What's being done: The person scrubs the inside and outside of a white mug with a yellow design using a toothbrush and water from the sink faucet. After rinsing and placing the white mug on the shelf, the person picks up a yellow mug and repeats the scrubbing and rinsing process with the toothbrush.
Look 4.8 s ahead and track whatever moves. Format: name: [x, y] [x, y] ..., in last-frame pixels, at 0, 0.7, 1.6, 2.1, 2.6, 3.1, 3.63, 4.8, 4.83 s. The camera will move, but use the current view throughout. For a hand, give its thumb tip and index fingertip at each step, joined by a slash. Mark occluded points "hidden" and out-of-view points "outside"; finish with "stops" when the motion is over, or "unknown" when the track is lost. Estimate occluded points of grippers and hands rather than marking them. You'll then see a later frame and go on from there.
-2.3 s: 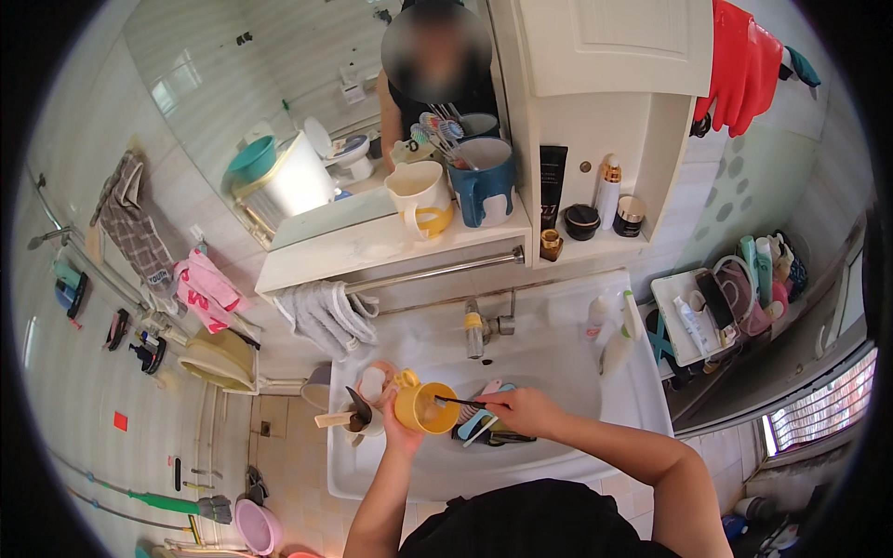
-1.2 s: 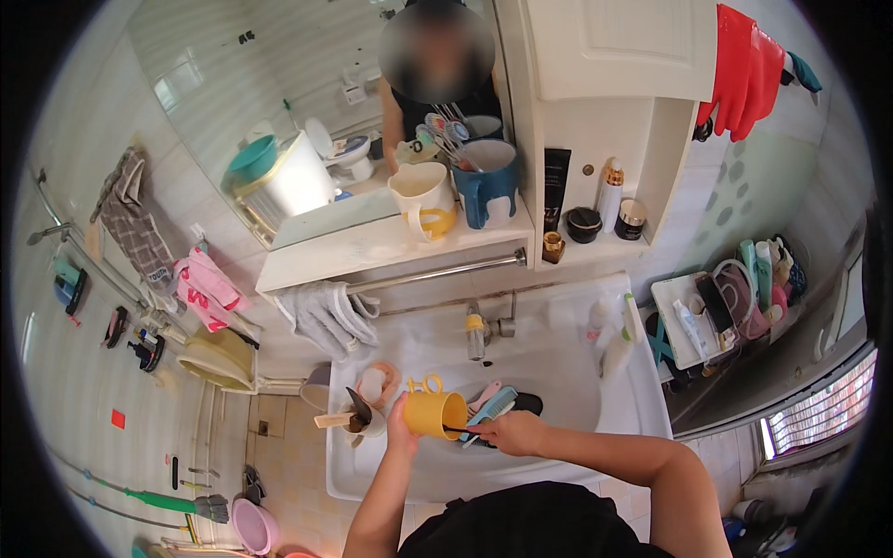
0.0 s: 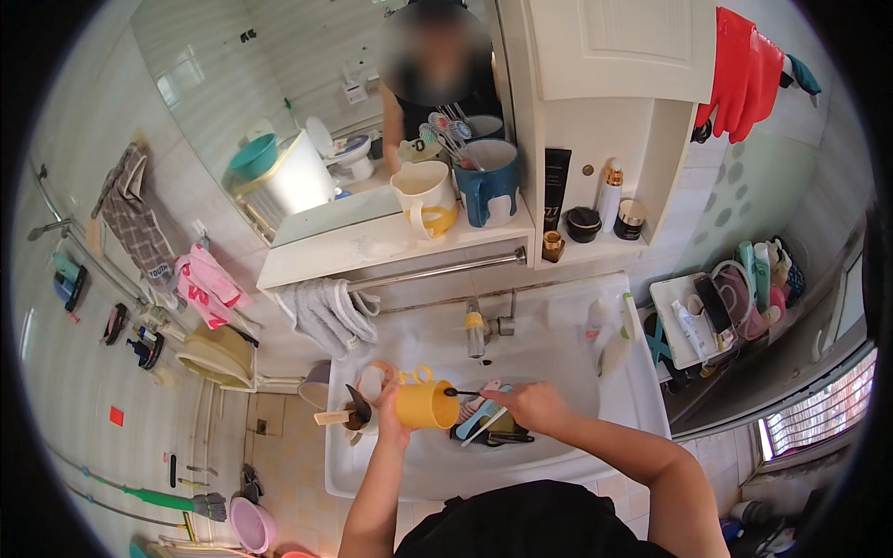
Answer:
yellow mug: [426, 405] [436, 401] [435, 409] [434, 402] [429, 403] [431, 403] [422, 398] [443, 402] [444, 402]
black toothbrush: [473, 393] [465, 417] [458, 418] [465, 405] [465, 426] [471, 395] [467, 419] hidden hidden
left hand: [393, 385]/[407, 384] [405, 378]/[435, 389] [405, 390]/[425, 389] [401, 385]/[421, 381] [398, 384]/[412, 381] [400, 385]/[415, 380] [389, 382]/[405, 381] [414, 388]/[433, 391] [412, 387]/[431, 389]
right hand: [508, 411]/[486, 400] [464, 426]/[458, 414] [473, 427]/[466, 419] [470, 418]/[466, 413] [486, 433]/[470, 421] [496, 415]/[476, 401] [500, 431]/[482, 416] [458, 419]/[460, 422] [457, 421]/[457, 422]

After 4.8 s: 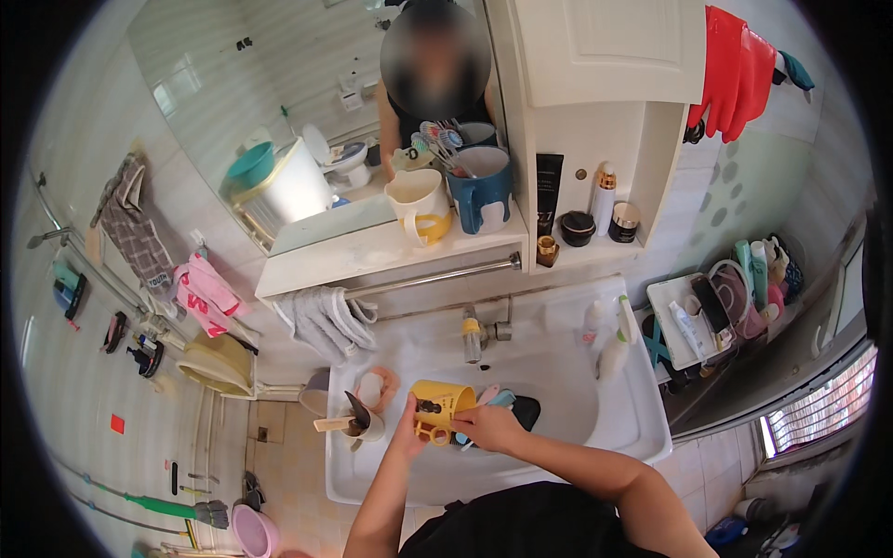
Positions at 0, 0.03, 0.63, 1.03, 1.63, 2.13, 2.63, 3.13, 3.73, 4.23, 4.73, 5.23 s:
yellow mug: [442, 407] [443, 408] [434, 413] [435, 412] [433, 409] [428, 421] [430, 407] [420, 405] stops
black toothbrush: hidden hidden [457, 419] [467, 407] [469, 425] [452, 427] [450, 403] [434, 401] [436, 406] [438, 403] [426, 423] [439, 409]
left hand: [413, 393]/[432, 396] [411, 393]/[430, 395] [403, 397]/[422, 395] [403, 397]/[420, 395] [396, 397]/[417, 393] [397, 399]/[426, 399] [396, 401]/[421, 391] [389, 398]/[413, 383] [389, 397]/[414, 380] [386, 398]/[404, 379] [386, 397]/[394, 377] [387, 400]/[407, 378]
right hand: [457, 423]/[459, 426] [456, 426]/[456, 426] [471, 427]/[466, 418] [479, 418]/[468, 408] [498, 428]/[478, 418] [480, 435]/[461, 424] [458, 425]/[458, 407] [453, 422]/[442, 403] [452, 428]/[441, 408] [454, 424]/[444, 403] [453, 435]/[446, 422] [456, 436]/[449, 420]

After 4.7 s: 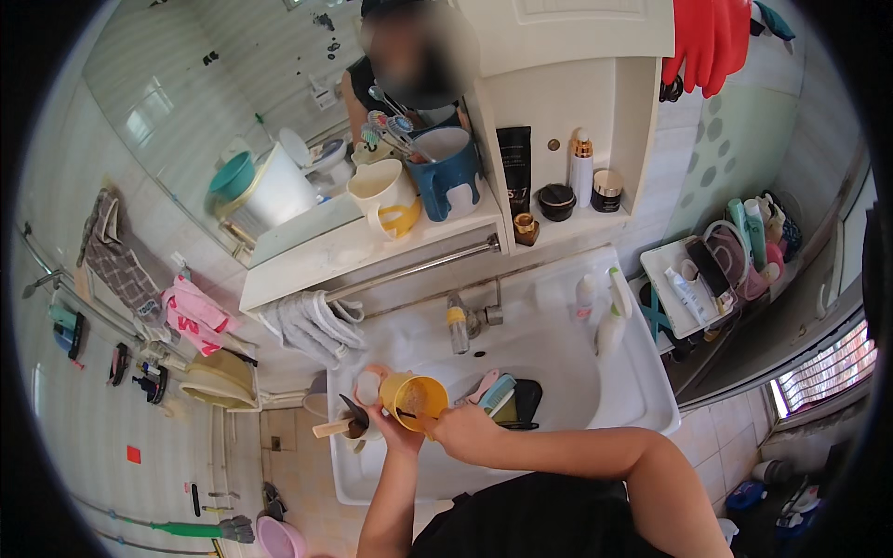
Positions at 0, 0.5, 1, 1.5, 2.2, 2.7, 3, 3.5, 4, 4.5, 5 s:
yellow mug: [414, 400] [418, 399] [427, 405] [428, 408] [427, 396] [431, 409] [428, 416] [428, 404] [427, 401] [421, 404] [418, 414]
black toothbrush: [423, 418] [434, 403] [443, 417] [449, 384] [445, 409] [449, 419] [445, 409] [444, 410] [440, 420] [438, 421] [428, 406]
left hand: [380, 395]/[387, 374] [381, 398]/[400, 374] [392, 395]/[415, 381] [391, 393]/[417, 383] [393, 391]/[410, 374] [391, 395]/[429, 393] [390, 396]/[418, 386] [389, 397]/[410, 383] [387, 397]/[406, 380] [383, 397]/[398, 380] [382, 399]/[407, 382]
right hand: [451, 428]/[442, 416] [455, 429]/[446, 413] [465, 427]/[463, 422] [463, 406]/[461, 403] [452, 414]/[452, 408] [467, 427]/[448, 422] [474, 422]/[446, 410] [466, 426]/[454, 412] [461, 434]/[457, 422] [453, 426]/[450, 416] [454, 425]/[442, 411]

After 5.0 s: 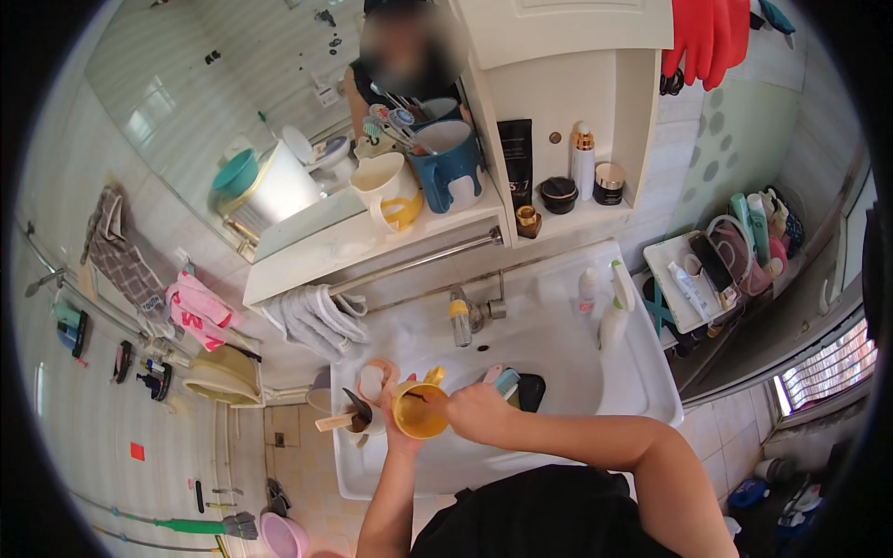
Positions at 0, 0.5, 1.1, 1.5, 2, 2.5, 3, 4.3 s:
yellow mug: [420, 409] [426, 403] [427, 400] [417, 399] [423, 397] [441, 386] [435, 391] [472, 381]
black toothbrush: [430, 400] [447, 410] [453, 408] [448, 394] [443, 394] [477, 415] [474, 382] [513, 376]
left hand: [383, 394]/[408, 377] [387, 390]/[412, 375] [388, 389]/[404, 377] [382, 385]/[397, 375] [392, 381]/[404, 368] [410, 372]/[422, 364] [417, 376]/[418, 376] [442, 366]/[457, 373]
right hand: [456, 419]/[444, 405] [462, 425]/[454, 416] [480, 417]/[456, 403] [478, 412]/[465, 398] [451, 409]/[448, 396] [485, 418]/[478, 410] [498, 405]/[491, 389] [523, 393]/[520, 389]

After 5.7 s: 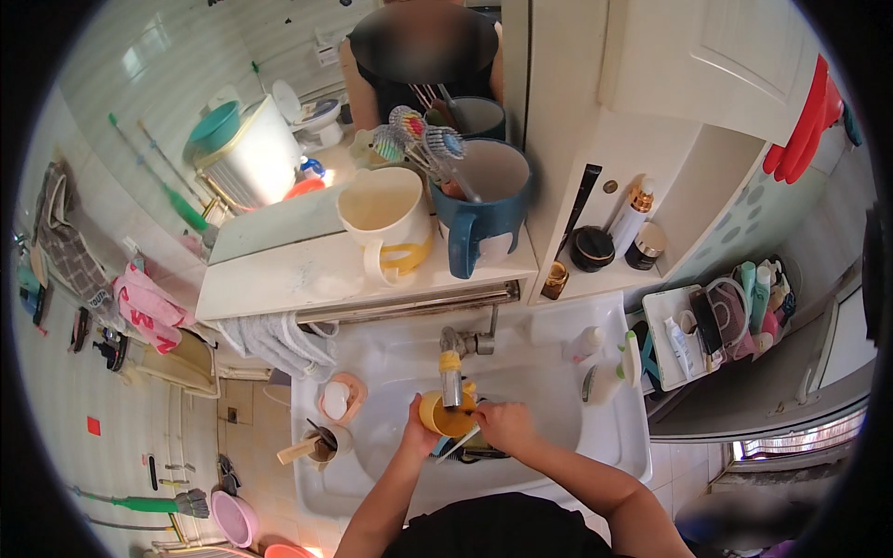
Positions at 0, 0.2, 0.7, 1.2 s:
black toothbrush: [470, 410] [457, 418] [473, 402] [456, 424]

